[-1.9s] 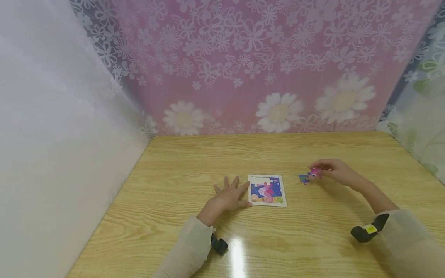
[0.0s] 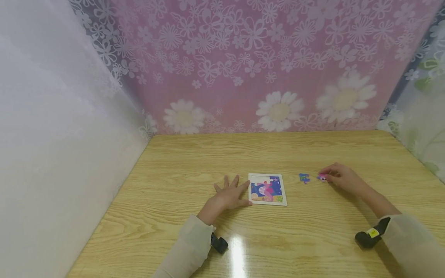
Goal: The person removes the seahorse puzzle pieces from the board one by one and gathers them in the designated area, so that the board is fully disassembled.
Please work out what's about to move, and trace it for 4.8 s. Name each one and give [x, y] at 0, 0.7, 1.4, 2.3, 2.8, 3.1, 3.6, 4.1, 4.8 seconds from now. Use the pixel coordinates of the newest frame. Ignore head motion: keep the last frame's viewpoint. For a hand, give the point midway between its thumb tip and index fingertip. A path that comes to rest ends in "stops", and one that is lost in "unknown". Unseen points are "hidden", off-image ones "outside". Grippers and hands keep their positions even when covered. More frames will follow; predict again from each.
right hand: [326, 175] [326, 175] [326, 175] [325, 168] [306, 163] [293, 167] [278, 176] [276, 184] [277, 184]

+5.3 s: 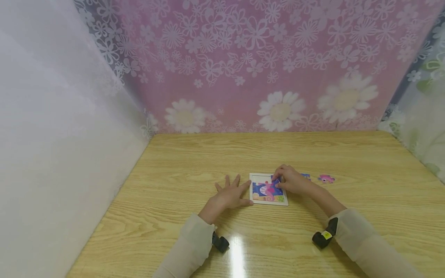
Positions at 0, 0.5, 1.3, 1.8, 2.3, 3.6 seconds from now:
dark blue corner puzzle piece: [277, 179] [277, 179] [280, 175] [298, 171] [317, 170] [347, 176]
right hand: [279, 184] [278, 180] [283, 172] [300, 167] [319, 165] [347, 171]

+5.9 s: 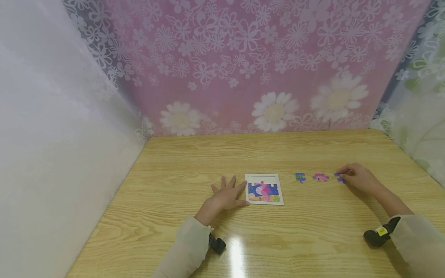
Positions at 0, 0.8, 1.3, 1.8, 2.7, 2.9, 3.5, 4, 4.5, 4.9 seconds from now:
right hand: [341, 174] [342, 169] [329, 163] [302, 166] [263, 176] [259, 180] stops

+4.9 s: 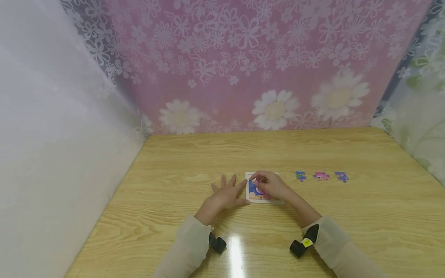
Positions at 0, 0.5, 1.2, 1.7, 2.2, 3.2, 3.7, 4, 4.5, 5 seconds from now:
blue puzzle piece with pale fin: [254, 186] [254, 186] [255, 185] [258, 181] [279, 176] [304, 186] stops
right hand: [258, 182] [258, 182] [259, 181] [262, 177] [283, 172] [308, 182] [309, 186] stops

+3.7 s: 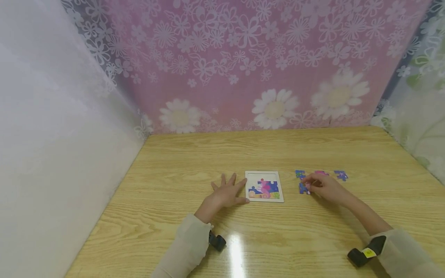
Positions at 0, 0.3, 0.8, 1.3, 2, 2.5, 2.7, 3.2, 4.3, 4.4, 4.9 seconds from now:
right hand: [309, 185] [308, 185] [308, 186] [307, 186] [308, 184] [301, 174] [290, 173] [271, 177] [268, 181] stops

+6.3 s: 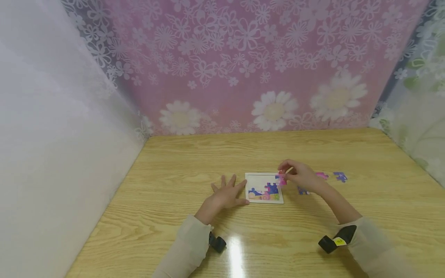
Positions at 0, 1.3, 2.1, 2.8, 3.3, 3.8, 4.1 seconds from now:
pink seahorse body puzzle piece: [282, 178] [325, 181] [327, 188] stops
right hand: [285, 173] [328, 174] [328, 181] stops

